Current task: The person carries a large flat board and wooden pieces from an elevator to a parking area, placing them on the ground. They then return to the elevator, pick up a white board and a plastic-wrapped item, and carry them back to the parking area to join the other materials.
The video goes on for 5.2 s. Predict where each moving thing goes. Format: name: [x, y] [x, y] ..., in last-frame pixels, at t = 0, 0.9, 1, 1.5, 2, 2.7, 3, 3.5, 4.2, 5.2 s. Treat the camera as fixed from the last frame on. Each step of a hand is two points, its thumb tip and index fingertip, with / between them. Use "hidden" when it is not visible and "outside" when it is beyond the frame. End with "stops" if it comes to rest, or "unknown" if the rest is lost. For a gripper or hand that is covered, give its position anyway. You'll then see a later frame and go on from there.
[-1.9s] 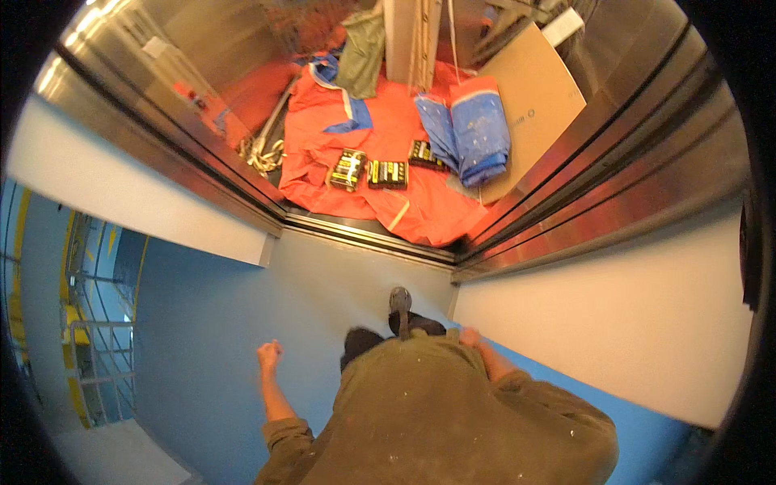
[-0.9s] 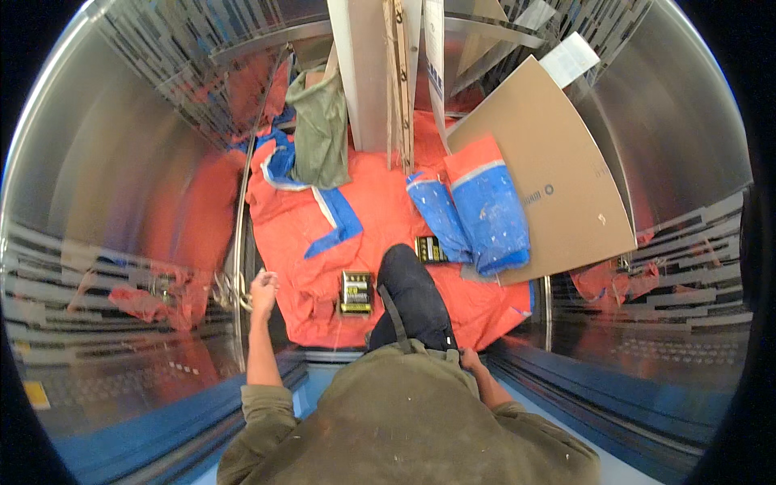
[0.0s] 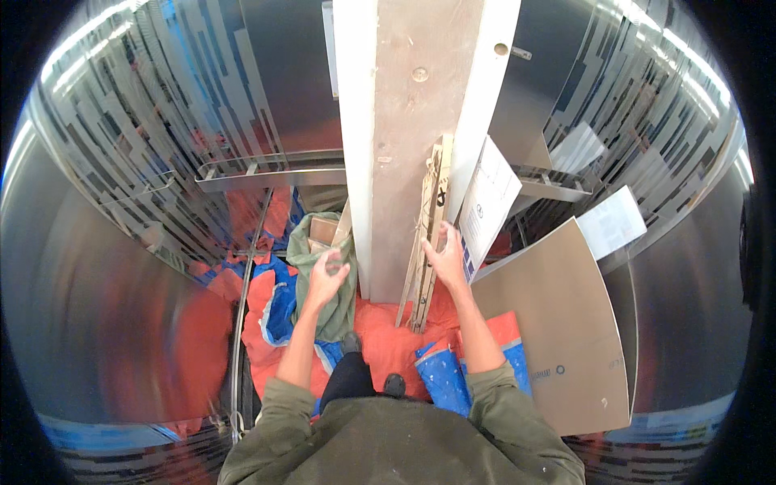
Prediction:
long brown plywood board: [410, 121] [410, 121] [410, 121] [419, 95] [406, 119] [476, 156] [445, 132] [429, 133] [490, 174] hidden
bundle of wooden slats: [428, 230] [459, 253] [464, 258] [448, 270] [452, 279] [454, 281] [457, 276] [451, 265] [466, 406] outside
left hand: [346, 267]/[337, 252] [422, 248]/[417, 221] [428, 244]/[422, 217] [392, 174]/[371, 159] [390, 194]/[384, 188] [434, 229]/[425, 225] [421, 229]/[414, 224] [407, 236]/[401, 222] [428, 243]/[430, 233] [467, 407]/[480, 399]
right hand: [426, 243]/[446, 224] [430, 212]/[455, 203] [432, 214]/[456, 207] [427, 229]/[454, 225] [442, 254]/[468, 250] [450, 274]/[477, 266] [461, 275]/[494, 277] [469, 264]/[497, 270] [489, 372]/[504, 397] unknown

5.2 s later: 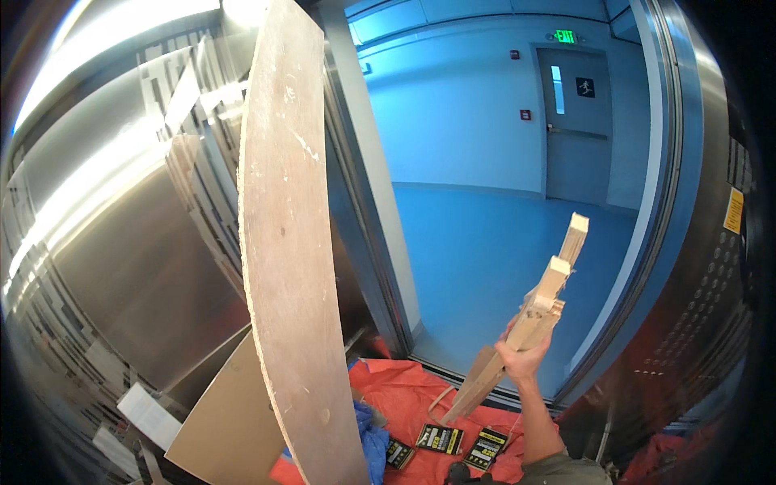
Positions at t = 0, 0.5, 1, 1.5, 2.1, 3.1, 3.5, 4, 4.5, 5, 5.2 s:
long brown plywood board: [289, 261] [376, 290] [416, 264] [440, 257] [428, 310] [383, 370] [369, 374] [354, 359] [374, 375] [349, 343] [338, 337]
bundle of wooden slats: [524, 330] [579, 266] [587, 253] [586, 255] [575, 251] [569, 254] [568, 249] [579, 253] [575, 231] [537, 222] [499, 201]
left hand: outside/[321, 482] [383, 416]/[376, 407] [407, 364]/[401, 358] [419, 360]/[416, 353] [452, 421]/[441, 420] [441, 447]/[431, 452] [448, 467]/[437, 469] [413, 449]/[403, 453] [433, 451]/[422, 458] [386, 410]/[380, 419] [374, 398]/[368, 405]
right hand: [500, 339]/[528, 308] [568, 258]/[587, 237] [578, 243]/[596, 230] [581, 248]/[599, 230] [571, 238]/[582, 221] [566, 236]/[574, 222] [564, 233]/[570, 217] [577, 236]/[586, 224] [568, 222]/[573, 211] [536, 210]/[542, 203] [495, 193]/[503, 186]

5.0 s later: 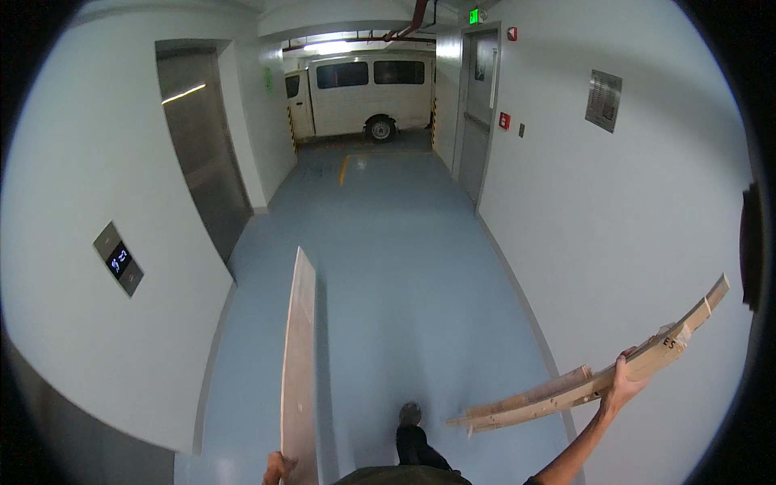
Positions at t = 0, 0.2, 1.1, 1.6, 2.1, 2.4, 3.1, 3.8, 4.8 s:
long brown plywood board: [299, 370] [298, 352] [298, 244] [314, 194] [328, 165] [341, 159] [373, 138] [408, 127] [468, 107]
bundle of wooden slats: [610, 381] [580, 301] [504, 182] [461, 140] [438, 121] [428, 110] [419, 101] [424, 97] [461, 96]
left hand: [294, 462]/[287, 463] [294, 441]/[286, 442] [301, 303]/[296, 303] [329, 239]/[323, 241] [329, 200]/[326, 200] [336, 188]/[332, 190] [353, 149]/[350, 149] [376, 137]/[378, 136] [445, 116]/[446, 116]
right hand: [623, 360]/[640, 350] [581, 283]/[599, 272] [512, 168]/[523, 165] [461, 129]/[475, 127] [438, 116]/[448, 114] [427, 106]/[434, 104] [421, 98]/[426, 96] [425, 95]/[429, 93] [460, 96]/[464, 94]

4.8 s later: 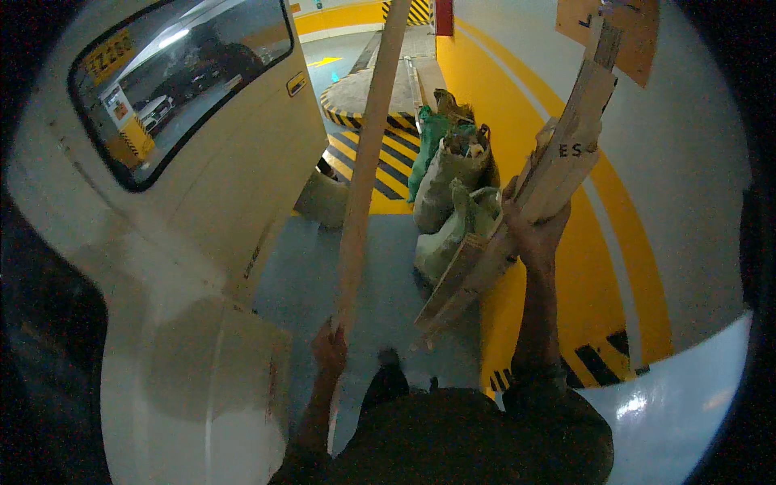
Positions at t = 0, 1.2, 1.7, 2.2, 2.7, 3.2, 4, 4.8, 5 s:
long brown plywood board: [363, 182] [372, 66] [369, 46] [388, 41] [419, 27] [442, 38] [445, 40] [432, 48] [432, 48]
bundle of wooden slats: [527, 206] [446, 62] [446, 46] [445, 66] [439, 84] [443, 100] [463, 115] [454, 106] [454, 106]
left hand: [340, 330]/[332, 321] [363, 99]/[360, 96] [366, 66]/[364, 65] [388, 55]/[386, 55] [406, 50]/[406, 44] [428, 57]/[429, 50] [437, 59]/[433, 50] [404, 96]/[409, 92] [405, 103]/[412, 101]
right hand: [506, 200]/[534, 172] [417, 39]/[424, 32] [415, 28]/[424, 21] [425, 45]/[433, 41] [422, 61]/[431, 60] [433, 74]/[443, 77] [464, 84]/[475, 92] [407, 122]/[415, 127] [368, 142]/[369, 150]

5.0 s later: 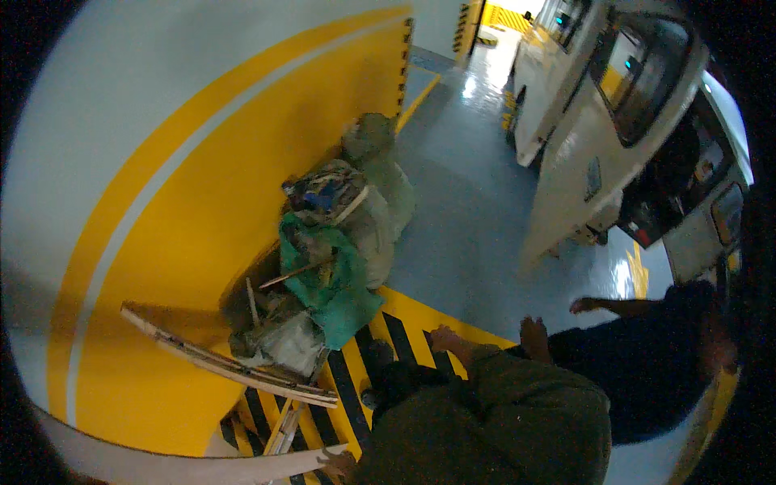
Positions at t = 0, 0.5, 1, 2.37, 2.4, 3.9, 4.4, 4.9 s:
left hand: [318, 413]/[297, 413] [320, 365]/[300, 357] [323, 406]/[315, 397] [373, 332]/[371, 335] [376, 327]/[373, 330] [425, 76]/[423, 77] [396, 58]/[393, 60] [379, 56]/[376, 60]
right hand: [429, 349]/[429, 337] [394, 334]/[399, 330] [455, 395]/[460, 390] [511, 266]/[514, 272] [512, 260]/[516, 266] [477, 93]/[478, 95] [454, 67]/[456, 69] [390, 32]/[391, 33]

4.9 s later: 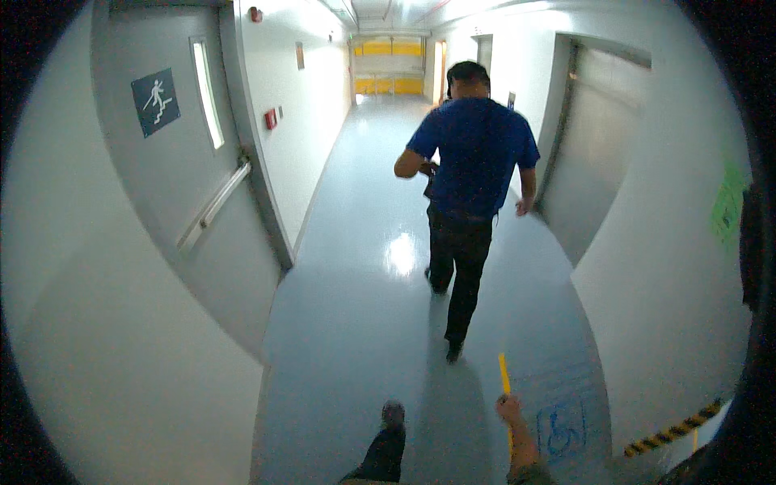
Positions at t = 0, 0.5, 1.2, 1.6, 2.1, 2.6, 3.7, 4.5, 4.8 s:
left hand: [319, 471]/[317, 467] [355, 313]/[352, 313] [360, 248]/[356, 252] [373, 167]/[372, 170] [367, 169]/[366, 173] [371, 128]/[370, 130] [369, 107]/[369, 108] [363, 109]/[362, 110] [378, 93]/[379, 94]
right hand: [511, 407]/[514, 408] [481, 339]/[483, 344] [443, 190]/[446, 192] [445, 204]/[449, 207] [432, 147]/[434, 149] [420, 142]/[423, 145] [408, 119]/[409, 121] [408, 97]/[408, 97] [405, 104]/[406, 105]

